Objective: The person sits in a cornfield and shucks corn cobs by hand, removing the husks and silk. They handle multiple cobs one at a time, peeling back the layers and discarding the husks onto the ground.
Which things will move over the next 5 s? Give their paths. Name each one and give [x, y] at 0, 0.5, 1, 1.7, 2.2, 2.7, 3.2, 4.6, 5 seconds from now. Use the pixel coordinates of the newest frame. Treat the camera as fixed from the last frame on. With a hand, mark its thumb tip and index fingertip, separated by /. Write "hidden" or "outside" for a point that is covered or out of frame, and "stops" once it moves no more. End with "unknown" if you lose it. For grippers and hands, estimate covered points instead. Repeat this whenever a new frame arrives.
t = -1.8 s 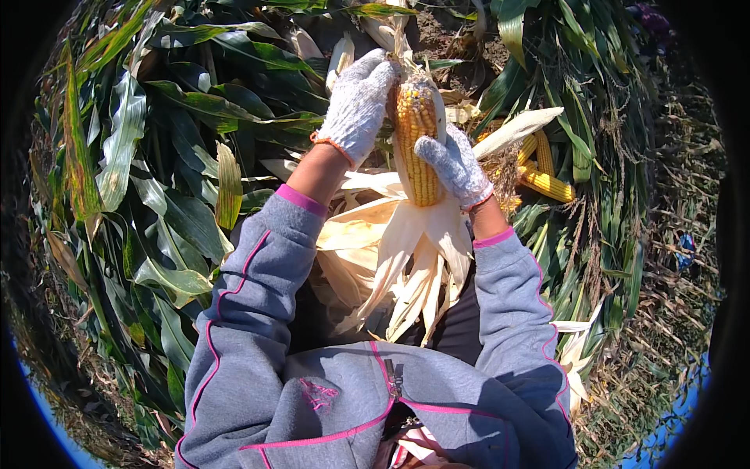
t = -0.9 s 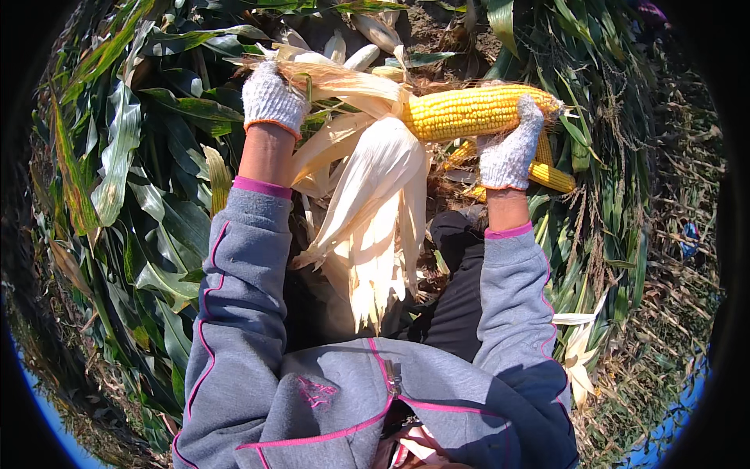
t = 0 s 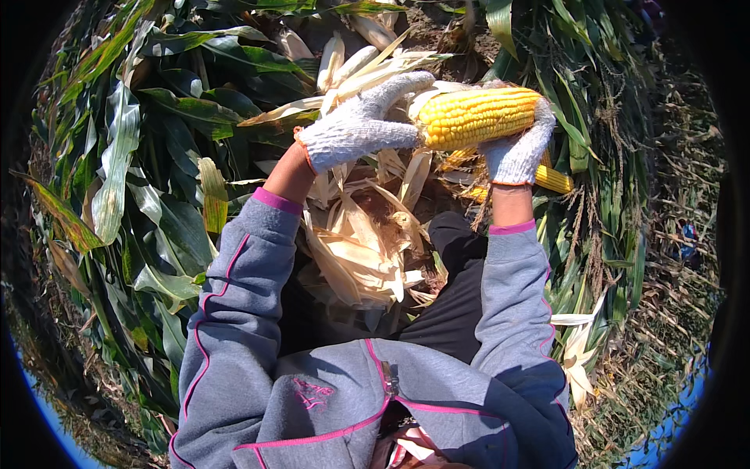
yellow corn cob with a pale tip: [478, 116] [411, 147] [360, 174] [358, 156] [371, 167] [369, 158] [377, 154] [374, 161] [480, 157]
small bunch of white corn husks: [439, 94] [447, 102] [392, 126] [381, 102] [416, 114] [482, 106] [449, 108] [344, 260] [365, 232]
left hand: [420, 140]/[424, 84] [389, 105]/[415, 111] [372, 141]/[388, 134] [357, 102]/[380, 106] [372, 101]/[389, 105] [398, 144]/[398, 103] [412, 155]/[390, 84] [400, 146]/[412, 140] [521, 142]/[516, 140]
right hand: [545, 103]/[505, 85] [389, 169]/[421, 127] [372, 247]/[365, 229] [387, 216]/[372, 198] [465, 114]/[458, 107] [569, 110]/[566, 109] [417, 121]/[408, 114] [344, 211]/[344, 198] [331, 268]/[327, 253]

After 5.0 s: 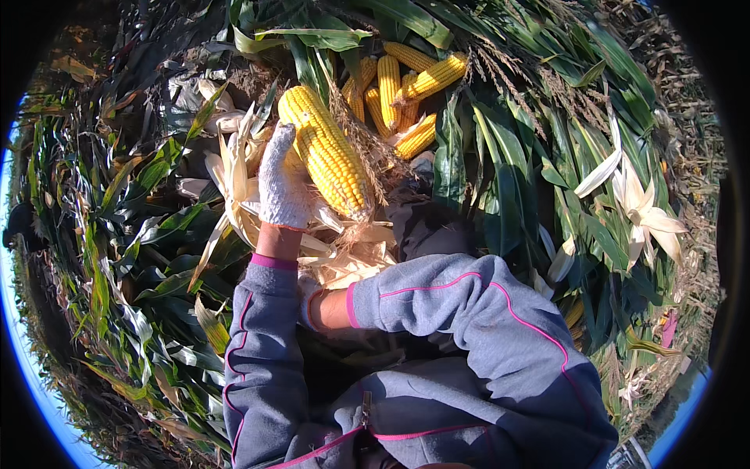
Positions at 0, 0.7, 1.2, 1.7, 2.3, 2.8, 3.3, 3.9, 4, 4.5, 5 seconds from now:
yellow corn cob with a pale tip: [326, 150] [410, 102] stops
corn cob with reddish silk: hidden hidden hidden [271, 153] [271, 153] [271, 153] [288, 143] [290, 153] [304, 179] [290, 216] [227, 218]
large bunch of pale corn husks: [237, 182] [252, 193] [251, 186] [97, 395] [180, 443] stops
small bunch of white corn husks: [346, 264] [311, 294] [320, 309] [323, 313] [309, 309] stops
broad cream corn husks with silk: hidden hidden hidden hidden hidden hidden hidden hidden hidden [298, 208] [226, 194]
left hand: [288, 131]/[312, 117] [266, 222]/[232, 232] [236, 208]/[239, 203] [109, 425]/[101, 407] [281, 249]/[277, 236] [286, 277]/[282, 271] [282, 291]/[270, 267] [289, 292]/[282, 272] [287, 287]/[278, 271] [294, 257]/[291, 249] [208, 223]/[218, 206]
right hand: [313, 322]/[308, 312] [319, 310]/[322, 305] [319, 297]/[324, 292] [309, 301]/[316, 285] [314, 243]/[310, 241] [271, 176]/[271, 170] [279, 153]/[280, 150] [294, 177]/[291, 176] [301, 205]/[301, 201] [330, 216]/[330, 199] [289, 186]/[260, 172]

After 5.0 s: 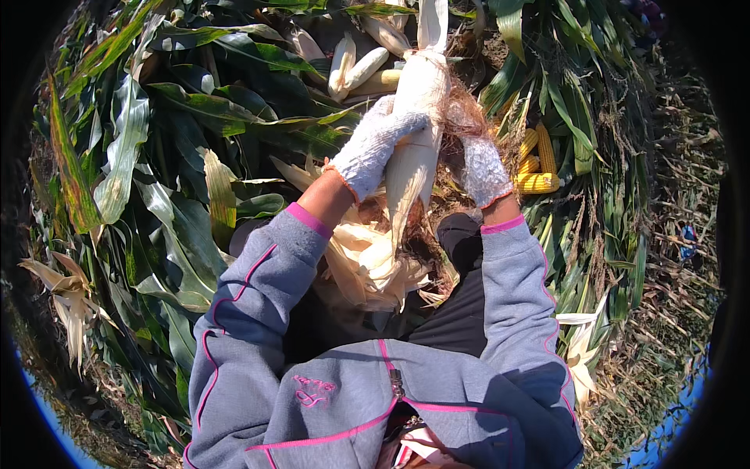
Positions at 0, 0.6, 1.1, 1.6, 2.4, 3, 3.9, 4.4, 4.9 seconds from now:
corn cob with reddish silk: [416, 127] [401, 93] [383, 96] [393, 113] [427, 147] [387, 107] [389, 119] [401, 123] [439, 176]
broad cream corn husks with silk: [420, 106] [380, 85] [391, 73] [403, 97] [484, 101] [408, 69] [417, 80] [417, 72] [511, 137]
left hand: [421, 117]/[422, 110] [381, 61]/[398, 57] [373, 59]/[379, 51] [371, 60]/[394, 58] [441, 122]/[449, 126] [381, 66]/[388, 60] [376, 63]/[389, 66] [396, 80]/[407, 81] [459, 191]/[460, 156]
right hand: [451, 153]/[446, 121] [407, 178]/[407, 133] [420, 159]/[419, 150] [440, 139]/[448, 123] [529, 110]/[519, 100] [430, 149]/[424, 146] [454, 128]/[449, 124] [425, 154]/[431, 128] [565, 116]/[558, 107]

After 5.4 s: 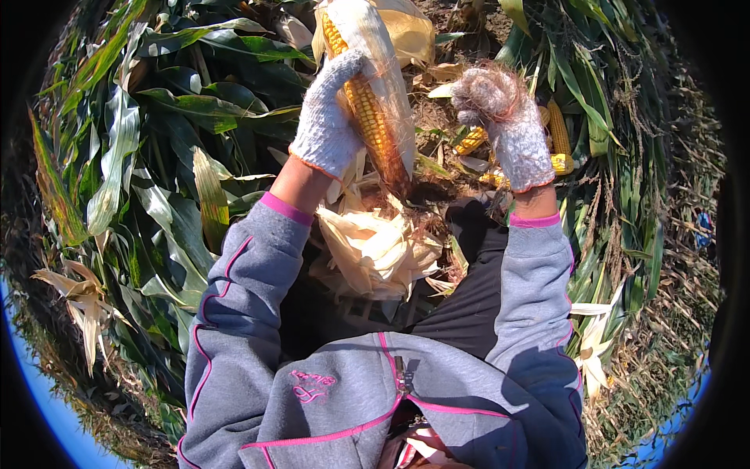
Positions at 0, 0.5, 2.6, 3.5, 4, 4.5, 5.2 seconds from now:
corn cob with reddish silk: [369, 100] [373, 100] [409, 141] [405, 133] [419, 140] [386, 97] [405, 141]
broad cream corn husks with silk: [396, 41] [394, 42] [512, 57] [441, 34] [515, 52] [378, 13] [499, 32]
left hand: [350, 55]/[374, 53] [363, 62]/[378, 58] [440, 135]/[436, 108] [419, 94]/[427, 88] [445, 154]/[438, 107] [364, 56]/[384, 53] [429, 106]/[430, 99]
right hand: [472, 87]/[464, 80] [423, 133]/[426, 130] [576, 94]/[584, 83] [488, 86]/[493, 83] [574, 94]/[572, 87] [415, 134]/[401, 113] [503, 72]/[496, 64]

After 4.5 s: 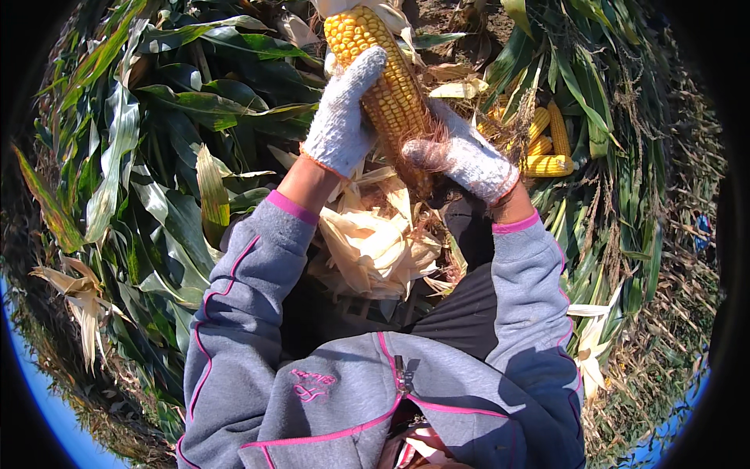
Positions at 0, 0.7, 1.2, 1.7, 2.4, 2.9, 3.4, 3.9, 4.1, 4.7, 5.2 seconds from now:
corn cob with reddish silk: [387, 96] [406, 141] [411, 92] [427, 129] [429, 148] [406, 240] [410, 297] [417, 319] [410, 315] [390, 305] [388, 312]
broad cream corn husks with silk: [381, 12] [501, 33] [510, 39] [508, 35] [495, 53] [480, 130] [418, 195] [390, 219] [370, 235] [382, 207] [367, 212]
left hand: [366, 55]/[386, 52] [430, 105]/[431, 99] [434, 123]/[398, 73] [426, 118]/[417, 83] [353, 77]/[346, 63] [419, 277]/[414, 190] [410, 325]/[407, 269] [404, 330]/[415, 293] [396, 327]/[409, 292] [410, 306]/[417, 279] [410, 311]/[425, 282]
right hand: [416, 133]/[402, 112] [504, 72]/[497, 65] [530, 83]/[537, 70] [437, 110]/[443, 85] [433, 123]/[447, 102] [437, 239]/[435, 195] [443, 251]/[434, 230] [437, 246]/[430, 227] [429, 270]/[415, 249] [418, 251]/[420, 241] [465, 228]/[444, 230]

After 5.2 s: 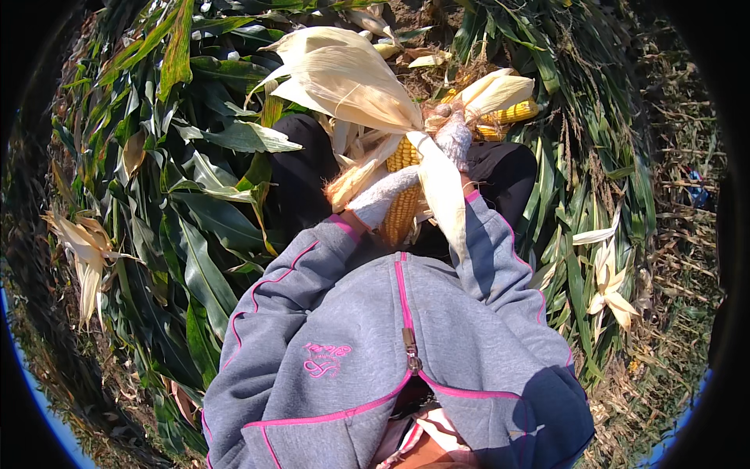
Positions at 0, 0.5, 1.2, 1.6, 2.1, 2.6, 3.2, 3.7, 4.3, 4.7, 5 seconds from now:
corn cob with reddish silk: [401, 188] [397, 181] [396, 189] [398, 196] [401, 192] [397, 190] [399, 199] [398, 189] [387, 171] [341, 114] [348, 111]
broad cream corn husks with silk: [375, 100] [355, 97] [371, 87] [374, 98] [349, 116] [331, 116] [344, 116] [422, 55] [517, 76] [386, 201] [386, 201]
left hand: [419, 172]/[427, 159] [407, 163]/[411, 155] [424, 185]/[414, 156] [420, 189]/[412, 157] [415, 174]/[419, 161] [412, 171]/[418, 163] [423, 181]/[400, 144] [418, 178]/[414, 165] [380, 148]/[398, 134] [329, 83]/[338, 76] [341, 80]/[341, 70]
right hand: [448, 111]/[433, 116] [436, 119]/[440, 117] [399, 121]/[405, 106] [402, 122]/[405, 120] [448, 94]/[434, 88] [540, 78]/[527, 82] [394, 132]/[393, 115] [410, 112]/[413, 106] [492, 96]/[483, 96] [402, 171]/[402, 160] [383, 152]/[383, 137]

